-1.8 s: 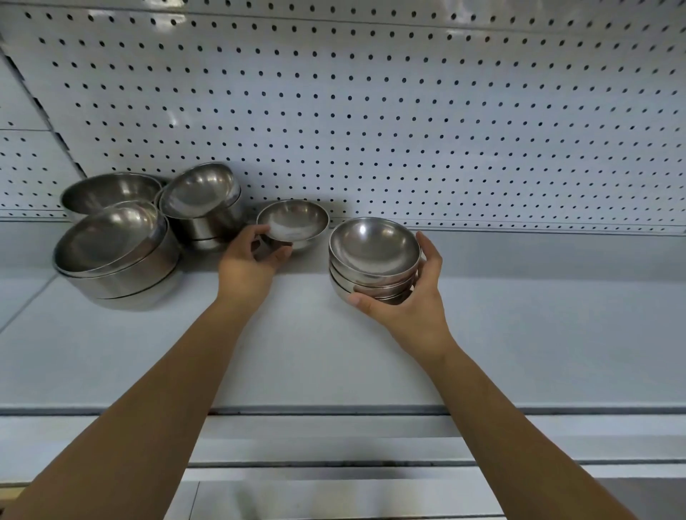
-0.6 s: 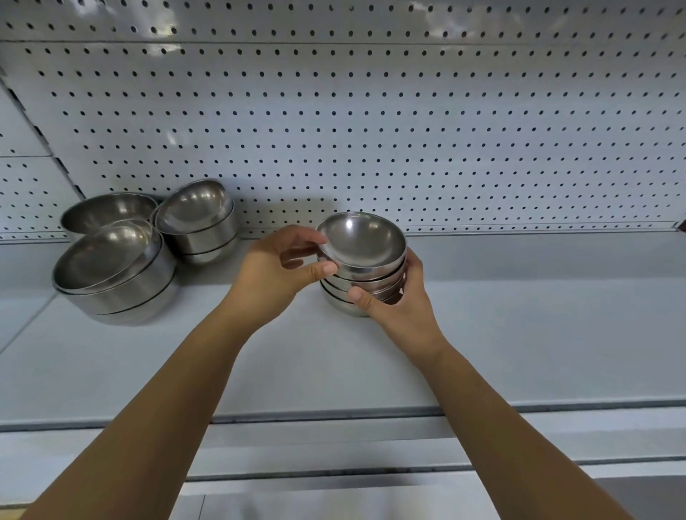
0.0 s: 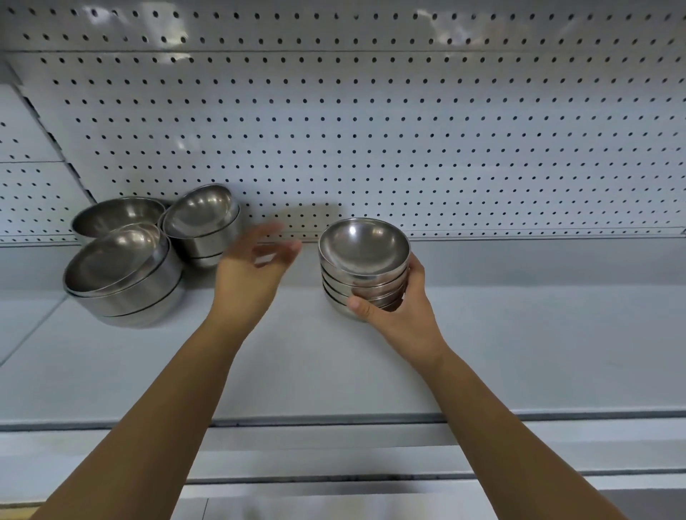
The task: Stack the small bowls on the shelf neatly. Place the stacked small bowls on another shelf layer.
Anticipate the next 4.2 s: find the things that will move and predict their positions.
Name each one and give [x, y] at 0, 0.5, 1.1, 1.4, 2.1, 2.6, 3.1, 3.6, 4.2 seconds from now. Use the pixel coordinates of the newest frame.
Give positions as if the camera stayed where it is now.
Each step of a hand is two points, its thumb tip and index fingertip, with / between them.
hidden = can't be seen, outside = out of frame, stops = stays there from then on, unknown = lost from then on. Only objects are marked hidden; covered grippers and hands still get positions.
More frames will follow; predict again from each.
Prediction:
stack of small steel bowls: [364, 292] [352, 295] [352, 296] [353, 297] [355, 300] [357, 302] [354, 301] [395, 310] outside
small steel bowl: [364, 250] [351, 255] [351, 254] [352, 254] [355, 280] [356, 282] [351, 281] [394, 290] outside
small steel bowl: [200, 211] [200, 207] [204, 190] [250, 176] [349, 245] [349, 246] [350, 243] [405, 248] outside
left hand: [295, 240]/[285, 227] [235, 213]/[229, 225] [225, 204]/[224, 225] [257, 198]/[264, 200] [337, 261]/[339, 258] [334, 269]/[337, 262] [341, 268]/[314, 224] [399, 295]/[365, 223] outside
right hand: [347, 305]/[392, 247] [340, 311]/[379, 250] [341, 313]/[379, 252] [343, 313]/[378, 253] [342, 311]/[380, 254] [342, 309]/[380, 254] [335, 327]/[384, 250] [377, 339]/[426, 255] outside

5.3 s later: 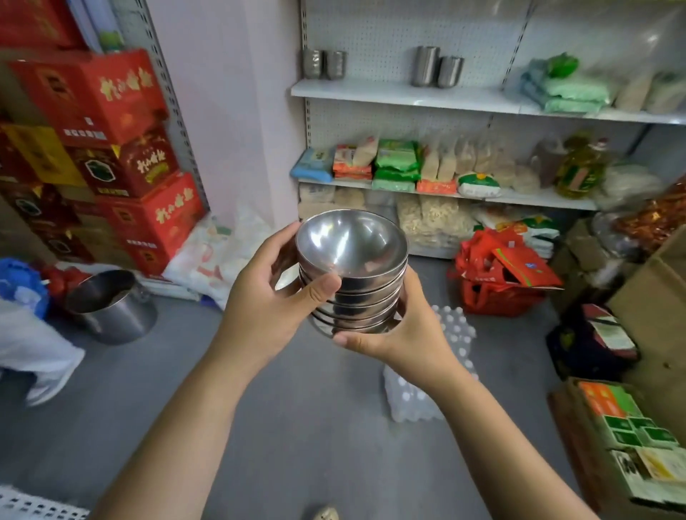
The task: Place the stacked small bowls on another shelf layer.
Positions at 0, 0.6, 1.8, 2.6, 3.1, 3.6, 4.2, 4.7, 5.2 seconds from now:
stack of small steel bowls: [354, 316] [387, 147] [365, 65] [392, 54] [370, 60] [357, 62] [360, 62] stops
small steel bowl: [354, 293] [381, 172] [365, 86] [388, 69] [368, 73] [358, 73] stops
small steel bowl: [352, 248] [381, 149] [367, 73] [387, 58] [367, 63] [357, 64] stops
left hand: [336, 274]/[308, 225] [367, 152]/[358, 137] [356, 68]/[353, 65] [378, 61]/[374, 58] [357, 68]/[356, 62] [345, 68]/[343, 66] [340, 85]/[335, 91] stops
right hand: [337, 342]/[381, 258] [371, 197]/[394, 160] [360, 102]/[374, 85] [386, 82]/[393, 67] [365, 83]/[374, 70] [353, 81]/[365, 70] [353, 77]/[364, 66] stops

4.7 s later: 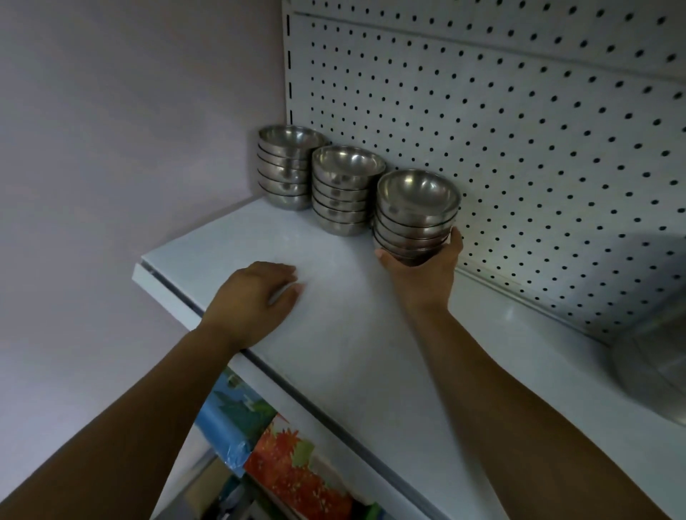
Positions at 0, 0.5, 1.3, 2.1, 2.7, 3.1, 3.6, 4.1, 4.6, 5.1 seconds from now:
stack of small steel bowls: [413, 242] [416, 248] [234, 434] hidden hidden hidden hidden hidden hidden hidden
left hand: [298, 288]/[295, 281] [297, 291]/[293, 279] outside unknown
right hand: [376, 251]/[448, 224] [378, 253]/[451, 227] outside unknown

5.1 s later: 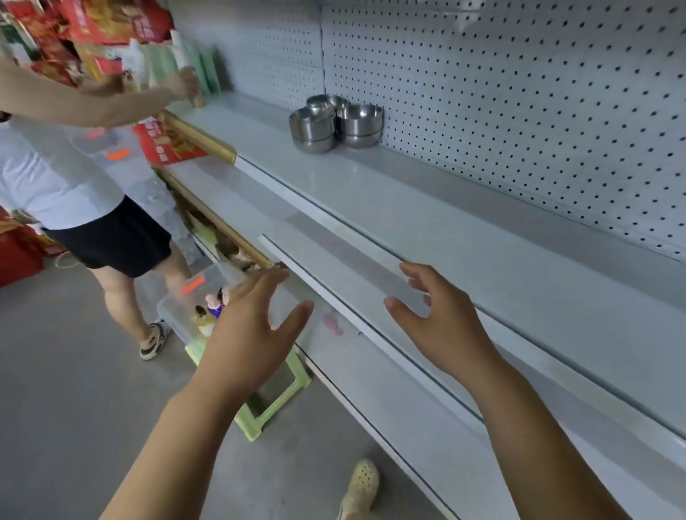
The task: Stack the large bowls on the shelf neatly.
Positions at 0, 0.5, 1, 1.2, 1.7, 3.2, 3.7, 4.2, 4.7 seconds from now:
shallow steel bowl: [311, 114] [311, 114] [311, 114] [311, 114] [304, 110] [341, 132] [344, 129] [340, 125] [340, 125]
large steel bowl: [312, 128] [312, 128] [312, 128] [312, 128] [312, 128] [309, 124] [309, 121] [303, 112] [312, 154]
left hand: [310, 300]/[293, 266] [283, 192]/[262, 171] [295, 152]/[275, 132] [305, 136]/[279, 118] [305, 134]/[290, 116] [310, 138]/[294, 123] [317, 130]/[296, 112] [308, 129]/[290, 113] [312, 173]/[300, 147]
right hand: [388, 297]/[399, 264] [347, 193]/[356, 176] [333, 143]/[340, 135] [326, 118]/[334, 113] [312, 121]/[319, 117] [363, 167]/[367, 157] [364, 164]/[375, 158] [364, 162]/[386, 152] [368, 156]/[388, 151]

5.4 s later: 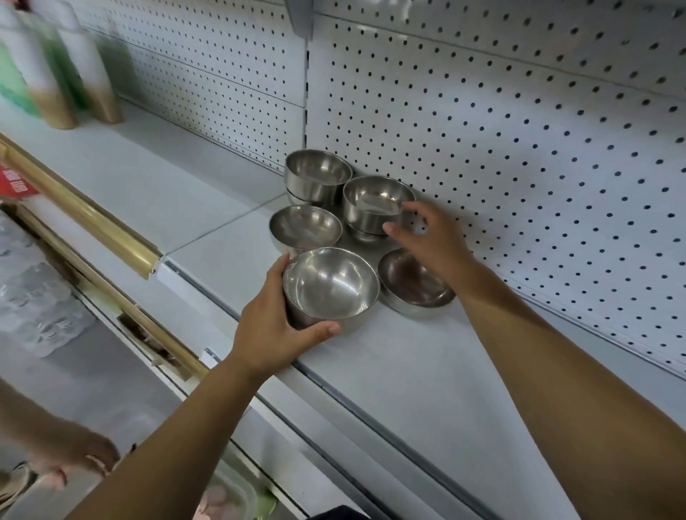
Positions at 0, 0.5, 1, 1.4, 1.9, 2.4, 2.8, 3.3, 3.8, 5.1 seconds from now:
large steel bowl: [330, 288] [331, 287] [332, 287] [332, 312] [332, 321] [332, 319] [323, 314] [306, 310] [299, 309] [316, 322]
large steel bowl: [377, 204] [376, 205] [365, 202] [340, 260] [335, 272] [336, 272] [334, 273] [331, 270] [328, 269] [326, 302]
large steel bowl: [317, 176] [317, 176] [317, 176] [317, 176] [317, 176] [317, 176] [317, 176] [314, 172] [319, 157] [334, 247]
left hand: [340, 326]/[294, 251] [336, 315]/[297, 248] [335, 314]/[295, 251] [319, 298]/[298, 256] [313, 298]/[295, 256] [277, 263]/[299, 266] [288, 187]/[277, 171] [316, 188]/[306, 178] [318, 182]/[310, 173] [306, 281]/[310, 211]
right hand: [386, 224]/[400, 203] [381, 222]/[396, 216] [386, 235]/[399, 222] [364, 296]/[379, 279] [355, 309]/[366, 280] [328, 323]/[383, 257] [307, 322]/[375, 259] [300, 320]/[372, 256] [298, 318]/[372, 256] [312, 338]/[391, 284]

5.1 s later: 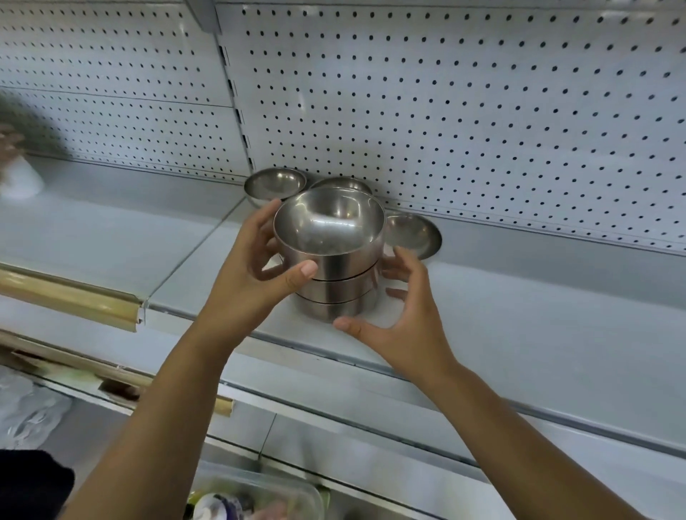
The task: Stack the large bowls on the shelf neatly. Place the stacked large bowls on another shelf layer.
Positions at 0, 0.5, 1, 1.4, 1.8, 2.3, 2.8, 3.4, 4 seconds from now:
large steel bowl: [336, 307] [331, 309] [417, 346] outside outside hidden hidden hidden hidden
large steel bowl: [333, 286] [330, 291] [419, 325] outside hidden hidden hidden hidden hidden
large steel bowl: [329, 231] [329, 234] [428, 255] outside hidden hidden hidden hidden hidden
left hand: [314, 271]/[290, 204] [307, 269]/[283, 209] [403, 305]/[368, 217] outside unknown
right hand: [335, 323]/[388, 249] [333, 325]/[376, 257] [419, 363]/[471, 281] outside unknown

